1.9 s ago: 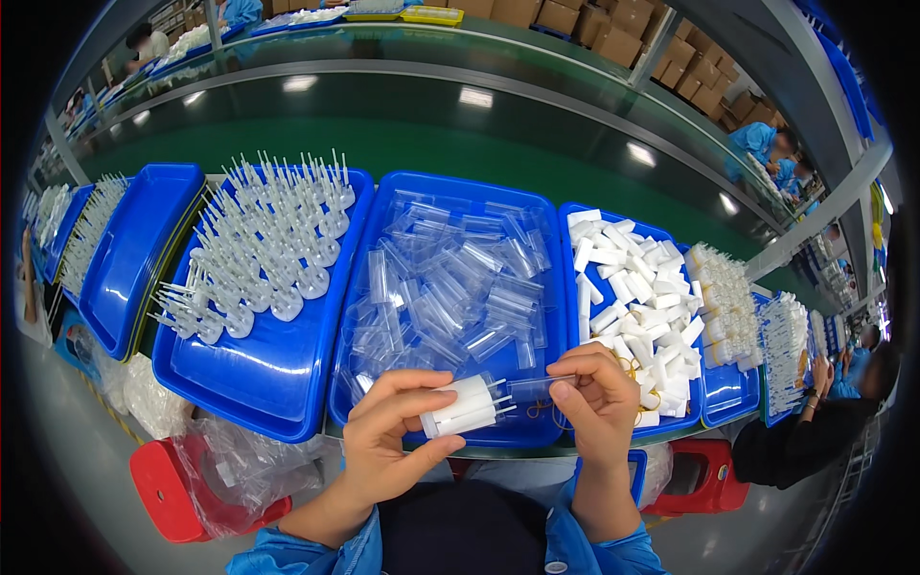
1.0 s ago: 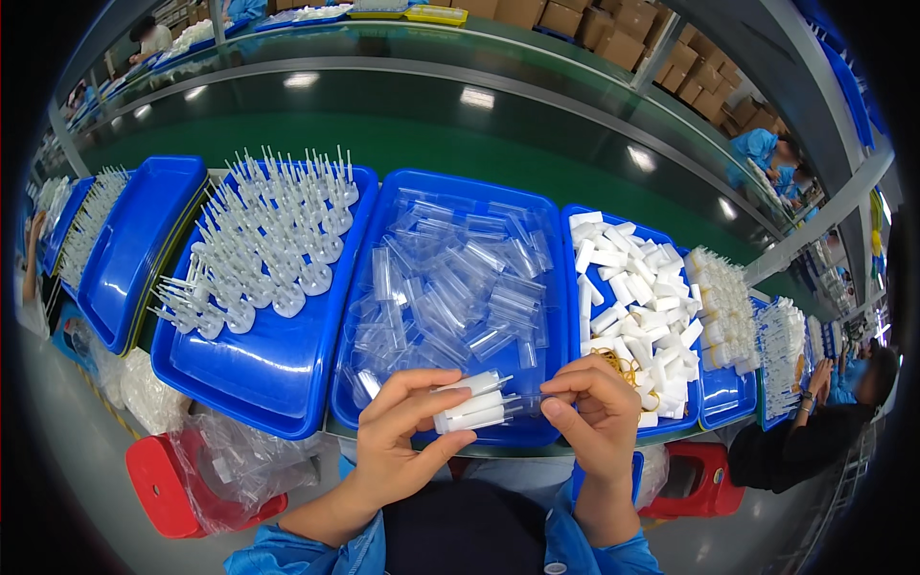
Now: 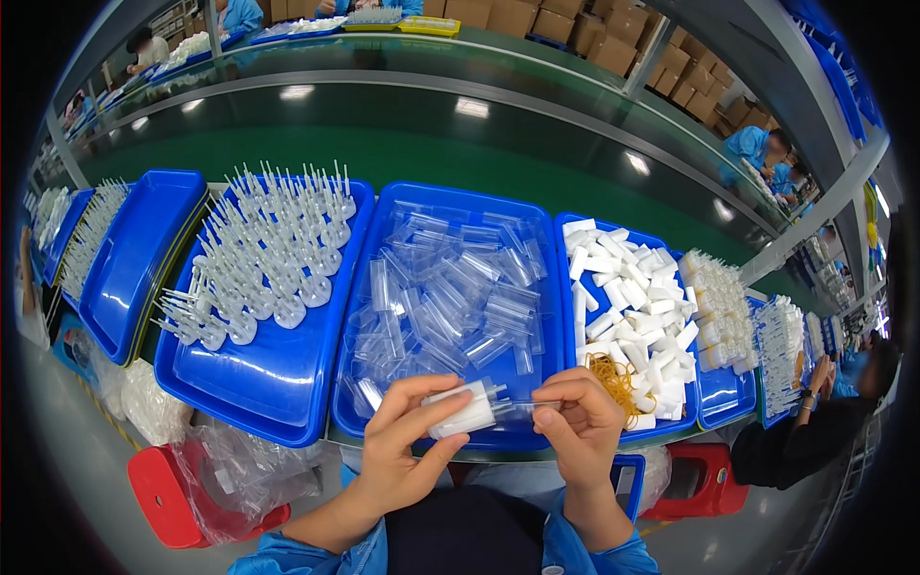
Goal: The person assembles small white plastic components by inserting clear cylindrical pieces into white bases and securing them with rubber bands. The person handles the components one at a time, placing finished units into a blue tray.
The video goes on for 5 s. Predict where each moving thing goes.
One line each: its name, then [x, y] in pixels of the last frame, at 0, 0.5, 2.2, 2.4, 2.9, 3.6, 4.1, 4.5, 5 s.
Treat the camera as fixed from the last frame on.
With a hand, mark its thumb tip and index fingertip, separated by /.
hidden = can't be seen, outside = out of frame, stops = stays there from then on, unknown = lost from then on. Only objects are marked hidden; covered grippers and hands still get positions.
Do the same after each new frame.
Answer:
white pronged base with white inserts: [460, 410] [457, 406] [465, 378] [463, 371] [441, 338] [431, 356] [485, 392] [508, 406] [486, 422]
yellow rubber band: hidden hidden hidden hidden hidden [616, 384] [622, 375] [536, 407] [555, 429]
left hand: [462, 437]/[469, 402] [459, 433]/[467, 404] [473, 409]/[453, 353] [455, 394]/[446, 338] [383, 343]/[448, 331] [381, 355]/[436, 341] [466, 396]/[473, 366] [502, 418]/[506, 380] [415, 423]/[462, 375]
right hand: [533, 413]/[535, 393] [528, 411]/[534, 392] [551, 418]/[563, 382] [556, 432]/[560, 418] [551, 411]/[556, 406] [600, 382]/[608, 382] [620, 368]/[610, 330] [513, 446]/[515, 376] [608, 426]/[591, 410]

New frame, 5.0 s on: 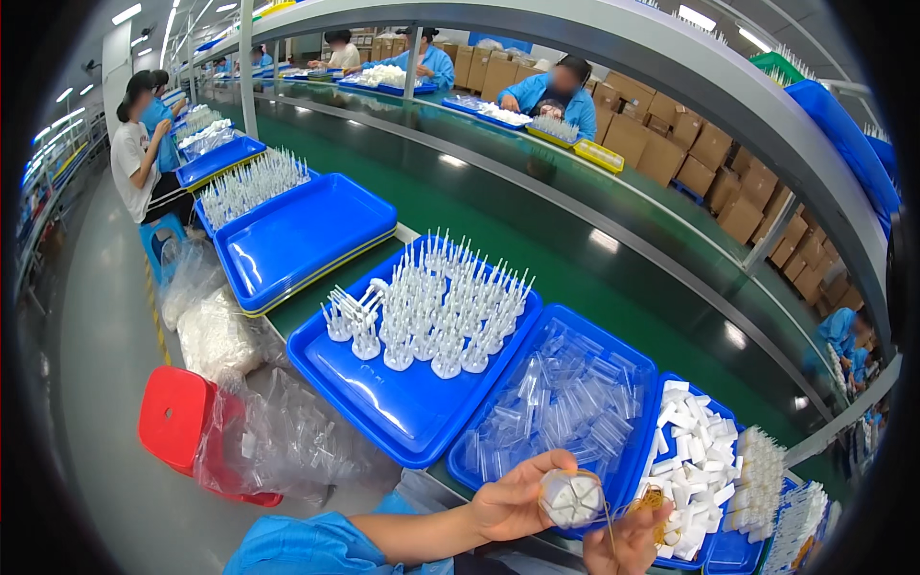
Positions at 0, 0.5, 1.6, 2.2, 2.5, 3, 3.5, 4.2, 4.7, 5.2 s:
white pronged base with white inserts: [572, 499] [596, 532] [746, 540] hidden hidden hidden hidden hidden hidden hidden
white pronged base: hidden hidden hidden hidden [365, 339] [365, 339] [362, 338] [384, 376] [581, 505] [577, 506]
white plastic insert: hidden hidden hidden hidden hidden [681, 431] [693, 453] [656, 493] [625, 523] [614, 524]
left hand: [522, 482]/[568, 462] [573, 547]/[591, 535] [469, 472]/[474, 412] [536, 497]/[549, 420] [539, 511]/[558, 433] [354, 372]/[332, 355] [365, 363]/[350, 339] [366, 392]/[355, 350] [547, 520]/[569, 484] [544, 520]/[566, 485]
right hand: [646, 534]/[641, 517] [575, 547]/[604, 513] [747, 534]/[769, 523] [581, 411]/[594, 374] [579, 440]/[593, 398] [680, 442]/[687, 433] [683, 461]/[697, 452] [662, 503]/[671, 497] [624, 534]/[641, 525] [614, 535]/[628, 526]

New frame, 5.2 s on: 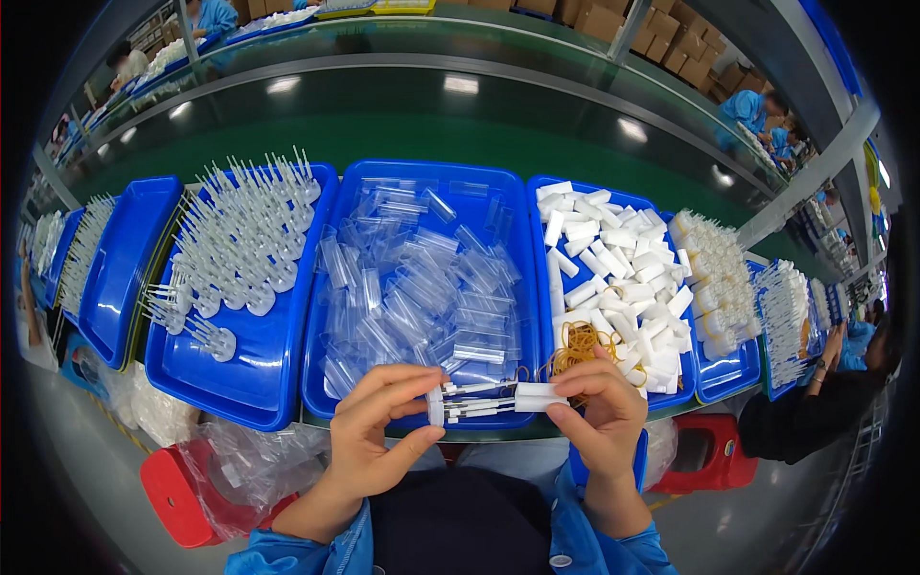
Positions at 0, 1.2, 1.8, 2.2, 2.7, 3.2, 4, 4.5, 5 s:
white pronged base: [457, 405] [478, 414] [454, 391] [451, 392] [455, 403] [455, 400] [467, 417] [471, 408] [463, 400]
white plastic insert: [540, 397] [486, 422] [471, 402] [472, 401] [476, 410] [476, 406] [482, 429] [481, 420] [482, 408]
white plastic insert: hidden hidden [613, 261] [552, 360] [530, 383] [524, 383] [481, 411] [480, 401] hidden
left hand: [442, 429]/[439, 377] [465, 434]/[466, 387] [447, 419]/[435, 368] [446, 420]/[436, 367] [451, 429]/[441, 377] [450, 428]/[443, 379] [452, 442]/[444, 395] [450, 433]/[443, 387] [455, 431]/[449, 386]
right hand: [547, 410]/[560, 393] [499, 441]/[510, 432] [611, 273]/[616, 263] [555, 368]/[560, 357] [543, 394]/[545, 379] [539, 395]/[539, 379] [561, 369]/[561, 369] [692, 277]/[671, 235] [657, 274]/[666, 266]

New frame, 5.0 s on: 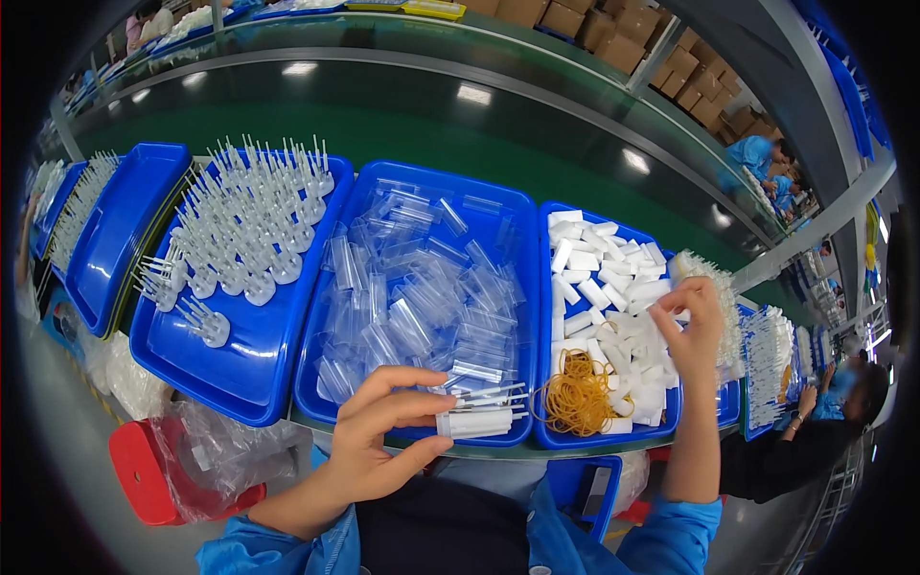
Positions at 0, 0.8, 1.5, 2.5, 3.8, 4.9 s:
white pronged base: [466, 415] [441, 398] [449, 411] [460, 416] [447, 411] [449, 407]
white plastic insert: [480, 424] [457, 407] [465, 420] [476, 427] [463, 421] [464, 422]
white plastic insert: hidden [582, 310] [530, 397] [524, 404] hidden hidden
white plastic insert: hidden hidden hidden hidden [607, 325] [521, 402]
left hand: [450, 444]/[450, 399] [430, 425]/[417, 378] [434, 436]/[427, 390] [445, 442]/[447, 397] [429, 436]/[424, 384] [428, 434]/[429, 386]
right hand: [656, 310]/[667, 304] [569, 321]/[575, 301] [533, 407]/[536, 381] [535, 409]/[530, 388] [595, 336]/[607, 327] [530, 416]/[530, 403]

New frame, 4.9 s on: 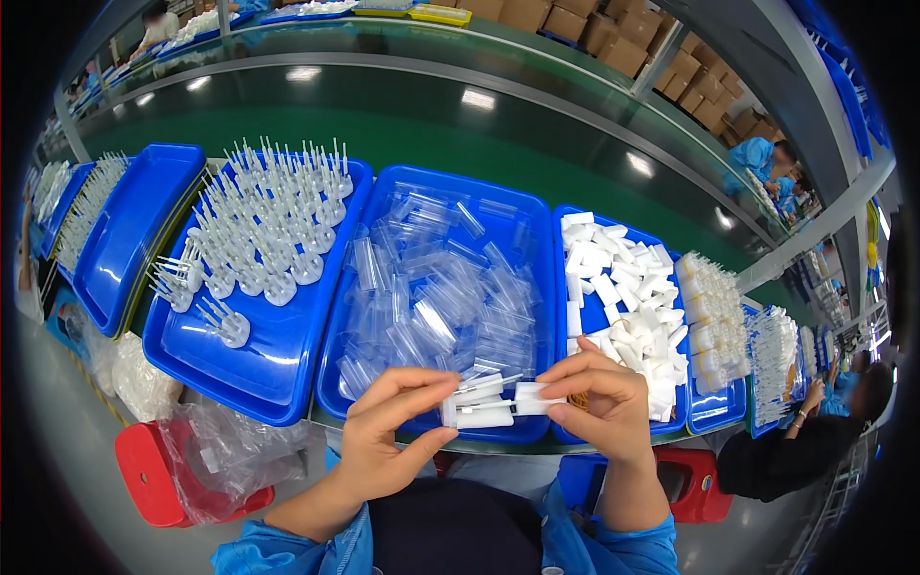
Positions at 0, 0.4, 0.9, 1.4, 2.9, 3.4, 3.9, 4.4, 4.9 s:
white pronged base: [470, 404] [480, 421] [476, 408] [469, 400] [464, 405] [443, 398] [459, 403] [464, 403] [466, 403]
white plastic insert: [539, 398] [490, 420] hidden hidden hidden hidden hidden hidden hidden
white plastic insert: hidden hidden [576, 308] [578, 344] [474, 403] hidden hidden hidden hidden
clear plastic tube: hidden hidden hidden hidden hidden [516, 337] [563, 374] [539, 400] [526, 410]
left hand: [450, 431]/[451, 384] [468, 444]/[475, 397] [457, 437]/[457, 401] [457, 435]/[447, 385] [445, 434]/[441, 387] [427, 428]/[426, 378] [452, 431]/[450, 385] [454, 432]/[453, 389] [460, 434]/[456, 390]
right hand: [547, 412]/[548, 398] [506, 431]/[505, 425] [569, 318]/[575, 303] [592, 358]/[591, 345] [525, 386]/[526, 365] [513, 349]/[516, 325] [580, 364]/[553, 352] [571, 394]/[566, 379] [557, 403]/[555, 389]

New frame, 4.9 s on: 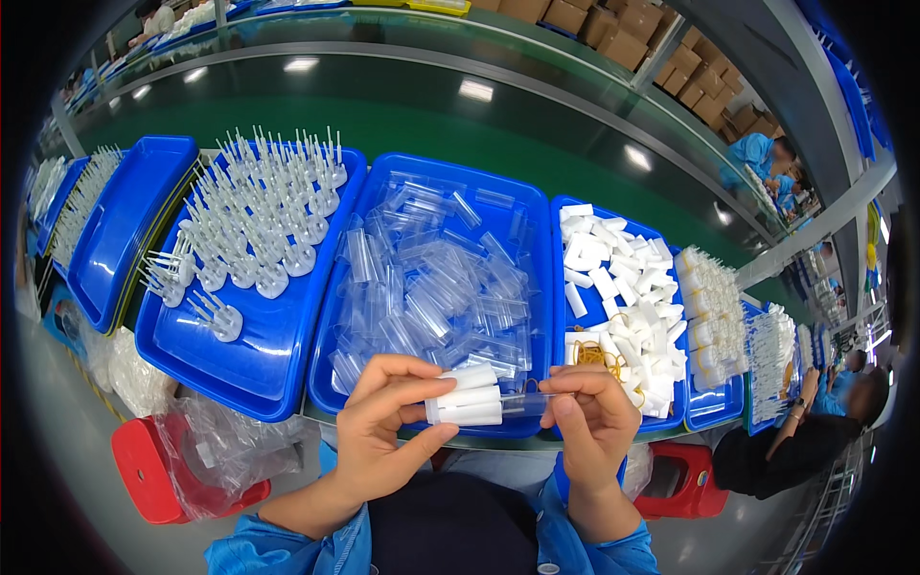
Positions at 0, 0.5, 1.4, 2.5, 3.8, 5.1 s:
white pronged base: [461, 398] [466, 405] [462, 375] [423, 376] [454, 399] [462, 377]
clear plastic tube: [523, 405] [523, 401] [470, 375] hidden hidden hidden
clear plastic tube: hidden hidden hidden [525, 377] [513, 396] [475, 377]
left hand: [455, 430]/[451, 385] [460, 436]/[471, 405] [463, 411]/[443, 369] [416, 412]/[407, 366] [450, 433]/[451, 401] [449, 412]/[441, 381]
right hand: [555, 399]/[553, 385] [551, 396]/[553, 382] [451, 409]/[501, 346] [513, 395]/[523, 360] [527, 394]/[541, 375] [442, 406]/[494, 346]

